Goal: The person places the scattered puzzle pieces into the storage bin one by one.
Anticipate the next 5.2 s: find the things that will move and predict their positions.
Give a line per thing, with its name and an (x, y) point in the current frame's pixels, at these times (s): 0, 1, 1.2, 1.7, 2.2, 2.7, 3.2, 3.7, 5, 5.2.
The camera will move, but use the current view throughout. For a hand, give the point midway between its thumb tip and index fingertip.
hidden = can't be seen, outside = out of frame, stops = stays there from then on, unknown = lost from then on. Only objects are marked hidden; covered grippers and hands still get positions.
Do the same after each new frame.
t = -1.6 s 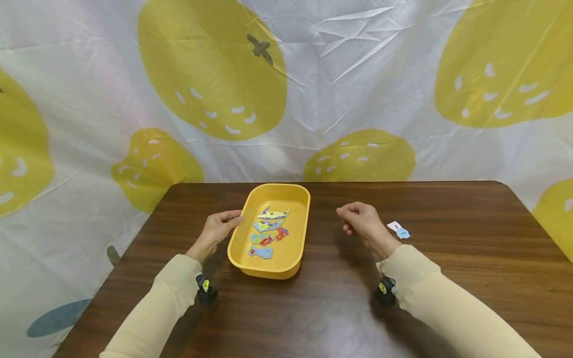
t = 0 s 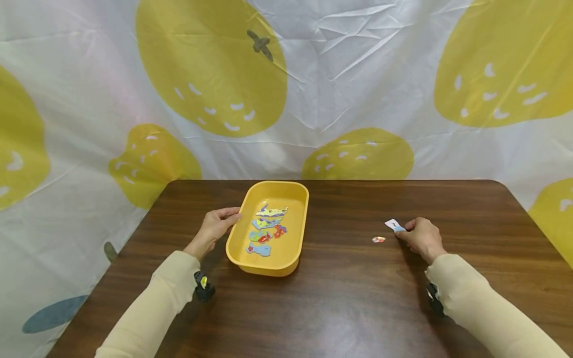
white and blue puzzle piece: (396, 227) (354, 216) (327, 216) (271, 231) (255, 246) (255, 255) (258, 259) stops
right hand: (396, 231) (359, 216) (336, 216) (282, 228) (267, 242) (268, 248) (270, 252) (271, 255) (270, 256) (267, 250)

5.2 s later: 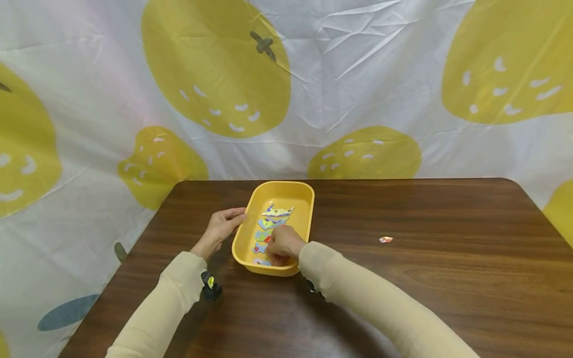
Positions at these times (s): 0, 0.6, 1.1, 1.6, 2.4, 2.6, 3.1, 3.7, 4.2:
small orange and white puzzle piece: (386, 240) (386, 240) (386, 240) (384, 239) (384, 239) (383, 240) (383, 240) (382, 237) (365, 220)
right hand: (273, 250) (338, 212) (388, 232) (385, 236) (385, 237) (384, 238) (384, 238) (382, 237) (365, 218)

